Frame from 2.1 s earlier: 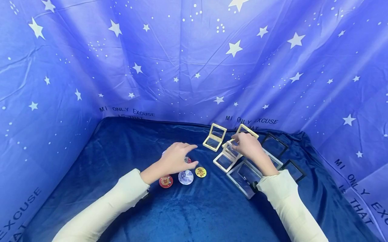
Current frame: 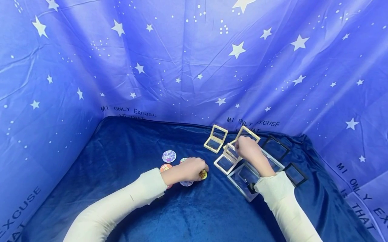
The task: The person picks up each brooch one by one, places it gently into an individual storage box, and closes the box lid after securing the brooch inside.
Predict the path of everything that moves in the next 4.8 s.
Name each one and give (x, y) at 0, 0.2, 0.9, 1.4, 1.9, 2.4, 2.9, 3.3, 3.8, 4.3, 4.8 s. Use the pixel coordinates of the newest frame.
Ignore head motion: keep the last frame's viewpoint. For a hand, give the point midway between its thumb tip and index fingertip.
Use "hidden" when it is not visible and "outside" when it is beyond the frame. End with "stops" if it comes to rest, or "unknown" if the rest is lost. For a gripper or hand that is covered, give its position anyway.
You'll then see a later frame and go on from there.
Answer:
yellow round brooch: (203, 174) (203, 174) (203, 174) (200, 169) (196, 163) (190, 157) (188, 155) (189, 158) (192, 161) (197, 165) (202, 168)
small white hinged display box: (228, 159) (228, 159) (227, 159) (225, 159) (223, 158) (217, 159) (209, 161) (206, 162) stops
left hand: (209, 177) (210, 178) (208, 179) (205, 172) (201, 166) (197, 160) (195, 158) (197, 161) (200, 164) (204, 168) (209, 169)
right hand: (246, 148) (246, 148) (244, 148) (242, 147) (240, 147) (233, 148) (221, 149) (218, 151) (218, 152) (214, 152) (213, 151)

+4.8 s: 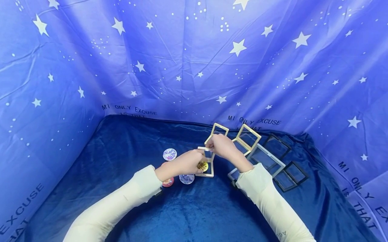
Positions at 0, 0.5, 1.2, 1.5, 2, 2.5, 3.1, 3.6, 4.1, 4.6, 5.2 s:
left hand: (210, 168) (210, 169) (209, 170) (208, 171) (209, 171) (210, 171) (213, 170) (213, 161) (209, 145) (207, 148) (204, 153)

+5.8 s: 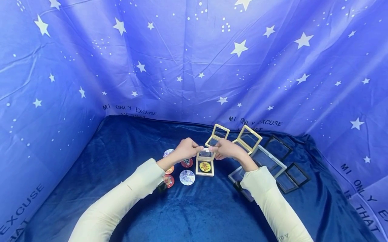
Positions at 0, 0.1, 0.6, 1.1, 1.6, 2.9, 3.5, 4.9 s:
left hand: (207, 152) (206, 151) (204, 153) (206, 155) (207, 158) (205, 168) stops
right hand: (215, 152) (216, 152) (215, 152) (215, 154) (214, 158) (216, 169) stops

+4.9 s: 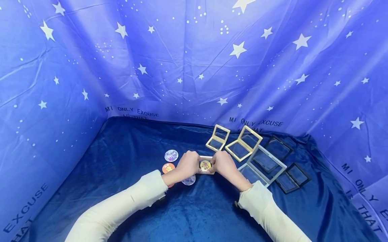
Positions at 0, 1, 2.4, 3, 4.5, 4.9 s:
yellow round brooch: (206, 165) (206, 165) (206, 165) (206, 164) (162, 131) (151, 135)
small white hinged display box: (206, 165) (206, 165) (206, 165) (206, 164) (162, 131) (151, 134)
large grey hinged display box: (258, 171) (258, 171) (258, 172) (258, 171) (239, 152) (223, 149)
left hand: (206, 170) (201, 164) (203, 168) (203, 167) (158, 131) (148, 135)
right hand: (216, 170) (227, 155) (281, 159) (282, 161) (263, 136) (244, 131)

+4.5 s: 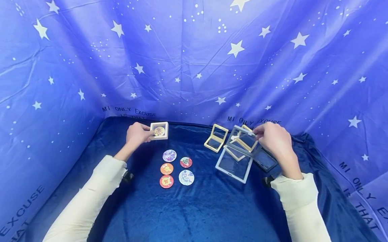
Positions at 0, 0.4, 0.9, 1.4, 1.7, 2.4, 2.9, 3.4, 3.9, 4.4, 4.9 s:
yellow round brooch: (159, 131) (149, 135) (139, 136) (135, 139) (134, 140) (132, 140) stops
small white hinged display box: (159, 131) (149, 134) (139, 136) (135, 138) (134, 140) (132, 140) stops
large grey hinged display box: (238, 152) (221, 149) (212, 154) (210, 158) stops
left hand: (156, 131) (145, 135) (135, 137) (132, 139) (130, 141) (127, 141) (124, 143) (124, 144) (124, 145) (136, 133) (166, 135)
right hand: (261, 135) (243, 130) (228, 134) (223, 137) stops

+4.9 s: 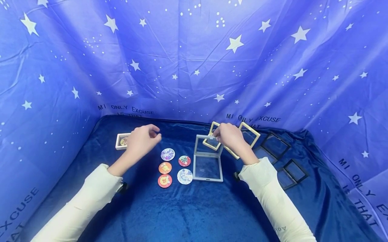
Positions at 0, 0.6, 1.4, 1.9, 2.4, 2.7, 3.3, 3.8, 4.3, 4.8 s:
blue and white round brooch: (185, 176) (185, 176) (186, 176) (187, 176) (187, 176) (185, 175) (185, 175) (185, 175) (185, 171) (187, 167)
left hand: (163, 134) (188, 159) (191, 177) (191, 180) (190, 180) (189, 179) (189, 179) (189, 179) (190, 176) (193, 170)

